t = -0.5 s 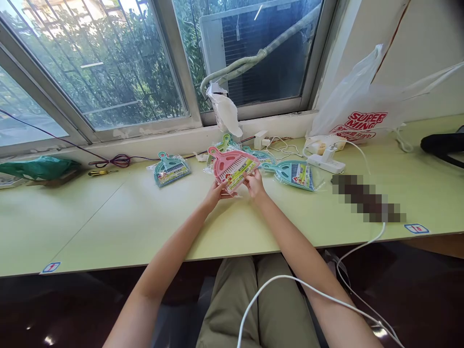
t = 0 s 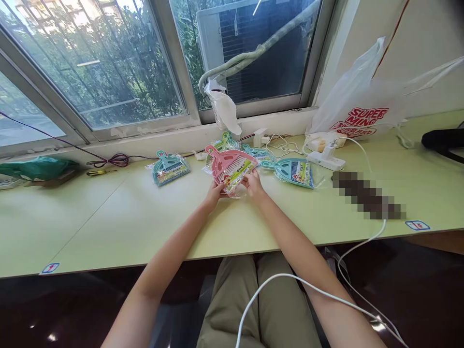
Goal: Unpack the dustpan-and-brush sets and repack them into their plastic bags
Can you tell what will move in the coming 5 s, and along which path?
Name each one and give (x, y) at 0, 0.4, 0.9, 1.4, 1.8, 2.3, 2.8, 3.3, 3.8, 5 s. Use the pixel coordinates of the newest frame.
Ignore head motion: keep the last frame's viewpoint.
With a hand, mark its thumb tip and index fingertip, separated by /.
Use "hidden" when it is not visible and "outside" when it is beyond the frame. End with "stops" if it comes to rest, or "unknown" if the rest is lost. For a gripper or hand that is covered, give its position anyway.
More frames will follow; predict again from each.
pink dustpan-and-brush set in clear bag: (231, 167) (232, 169) (223, 173) (224, 175) (222, 178) (223, 177) (223, 173) (223, 172) (225, 172) (231, 168)
left hand: (228, 183)/(228, 177) (229, 184)/(227, 178) (215, 182)/(214, 175) (213, 181)/(215, 178) (211, 182)/(216, 181) (216, 191)/(217, 188) (214, 192)/(217, 188) (215, 192)/(217, 187) (217, 193)/(218, 188) (222, 179)/(221, 181)
right hand: (242, 175)/(246, 167) (244, 172)/(246, 168) (249, 172)/(244, 170) (240, 174)/(239, 172) (237, 174)/(237, 174) (238, 175)/(238, 176) (238, 174)/(238, 175) (236, 174)/(242, 174) (241, 170)/(243, 171) (248, 170)/(247, 166)

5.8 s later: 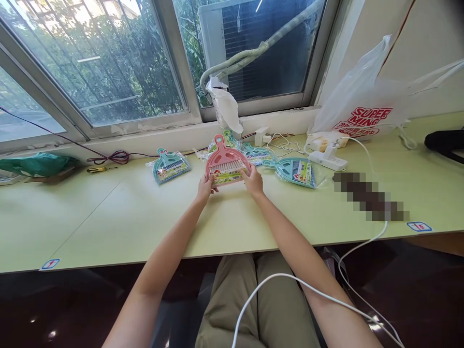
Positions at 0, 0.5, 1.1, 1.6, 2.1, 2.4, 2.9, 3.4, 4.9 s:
left hand: (216, 174)/(214, 177) (219, 175)/(218, 178) (223, 179)/(215, 180) (226, 181)/(215, 181) (226, 180)/(213, 179) (227, 180)/(213, 180) (223, 179)/(213, 179) (215, 175)/(212, 175) (207, 172)/(210, 176)
right hand: (239, 169)/(246, 164) (237, 174)/(248, 166) (234, 176)/(245, 166) (231, 178)/(249, 165) (230, 177)/(248, 162) (231, 177)/(248, 162) (238, 175)/(246, 162) (243, 173)/(246, 164) (243, 171)/(245, 164)

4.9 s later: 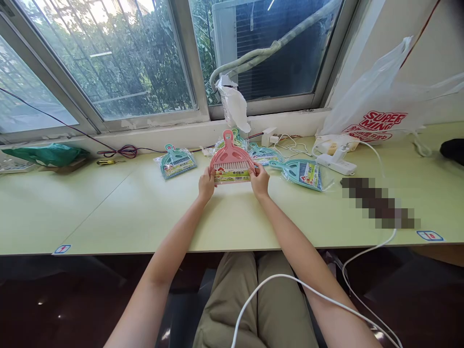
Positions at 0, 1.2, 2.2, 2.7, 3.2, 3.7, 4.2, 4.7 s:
pink dustpan-and-brush set in clear bag: (232, 162) (232, 163) (231, 167) (205, 164) (177, 163) stops
left hand: (213, 169)/(216, 173) (214, 170)/(215, 176) (222, 176)/(217, 175) (199, 173)/(193, 172) (173, 173)/(165, 175) (173, 170)/(160, 165) (181, 166)/(178, 157) (221, 172)/(222, 164)
right hand: (250, 169)/(251, 163) (250, 169)/(250, 163) (248, 172)/(248, 166) (231, 187)/(237, 169) (231, 189)/(229, 177) stops

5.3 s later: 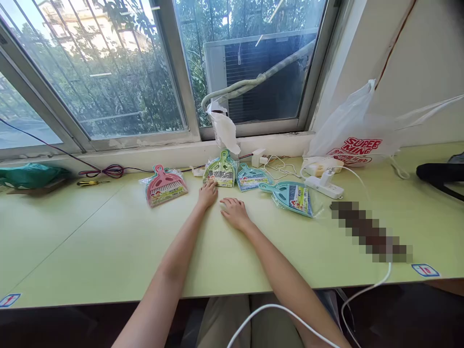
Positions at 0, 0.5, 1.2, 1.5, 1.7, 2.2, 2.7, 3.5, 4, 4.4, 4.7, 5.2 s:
green dustpan: (220, 172) (222, 181) (225, 215) (227, 216) (225, 216) (219, 198) (221, 194) (224, 196) (229, 195) (228, 200) (226, 210) (236, 198)
green brush with dark bristles: (220, 172) (222, 180) (224, 212) (227, 213) (226, 211) (220, 194) (223, 190) (226, 191) (230, 191) (229, 196) (227, 206) (236, 195)
colorful paper label card: (220, 181) (225, 188) (229, 221) (234, 220) (233, 219) (230, 198) (234, 196) (236, 196) (240, 195) (240, 198) (238, 205) (247, 197)
clear plastic bag: (220, 173) (222, 181) (225, 214) (228, 215) (226, 214) (220, 196) (222, 193) (223, 194) (221, 195) (211, 198) (206, 212) (192, 210)
left hand: (216, 190)/(217, 183) (222, 196)/(223, 198) (211, 200)/(209, 208) (215, 204)/(213, 203) (217, 207)/(218, 205) (208, 198)/(207, 192) (209, 198)/(207, 188) (208, 200)/(209, 197) (206, 196)/(210, 198) (193, 187)/(195, 183) (200, 190)/(203, 193) (182, 189)/(184, 196)
right hand: (223, 210)/(220, 202) (232, 198)/(234, 189) (241, 203)/(239, 198) (246, 200)/(243, 195) (247, 197)/(242, 190) (244, 201)/(239, 202) (240, 191)/(239, 192) (237, 193)/(244, 185) (242, 190)/(245, 188) (240, 193)/(243, 189) (236, 199)/(239, 193) (248, 192)/(253, 189)

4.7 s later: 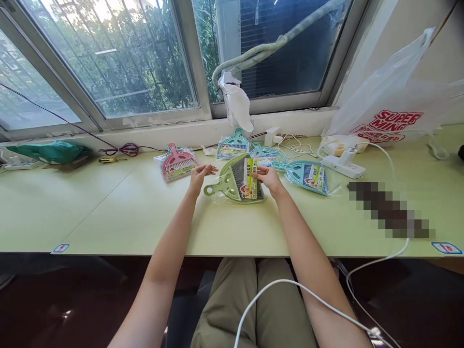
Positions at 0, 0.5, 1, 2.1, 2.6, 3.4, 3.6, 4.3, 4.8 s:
green dustpan: (239, 180) (248, 171) (249, 173) (245, 177) (242, 171) (216, 165) (215, 164) (236, 170) (236, 170)
green brush with dark bristles: (239, 179) (248, 170) (248, 172) (245, 176) (242, 170) (217, 167) (216, 167) (238, 171) (238, 171)
colorful paper label card: (249, 179) (258, 173) (258, 173) (255, 176) (253, 172) (256, 176) (255, 183) (263, 188) (263, 188)
clear plastic bag: (218, 184) (204, 184) (186, 168) (166, 162) (168, 171) stops
left hand: (212, 164)/(215, 168) (194, 164)/(196, 171) (168, 165)/(175, 167) (181, 160)/(192, 167) (230, 173)/(231, 180) (201, 162)/(202, 172) (200, 162)/(202, 172) (233, 178)/(229, 172) (235, 179)/(231, 173)
right hand: (247, 173)/(250, 169) (260, 168)/(265, 165) (261, 170)/(266, 167) (258, 173)/(261, 169) (257, 168)/(260, 166) (258, 170)/(263, 167) (258, 179)/(261, 171) (233, 176)/(230, 168) (233, 178)/(233, 171)

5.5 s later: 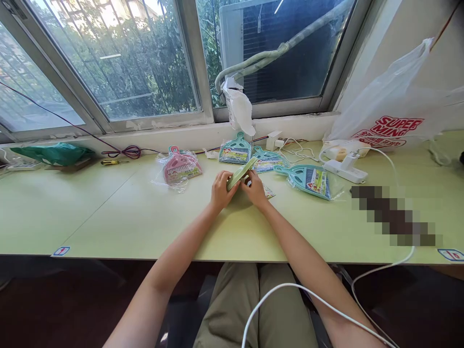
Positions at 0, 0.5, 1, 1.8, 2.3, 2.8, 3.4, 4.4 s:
green dustpan: (240, 174) (241, 175) (242, 175) (239, 174) (207, 166) (221, 193) stops
green brush with dark bristles: (242, 175) (243, 176) (244, 176) (243, 175) (239, 178) (250, 187) (260, 195) (260, 196)
left hand: (238, 182)/(236, 178) (239, 183)/(237, 178) (240, 183)/(238, 176) (237, 179)/(236, 174) (185, 163)/(190, 175) (213, 178)/(212, 185) (212, 180)/(214, 181) (204, 174)/(208, 177)

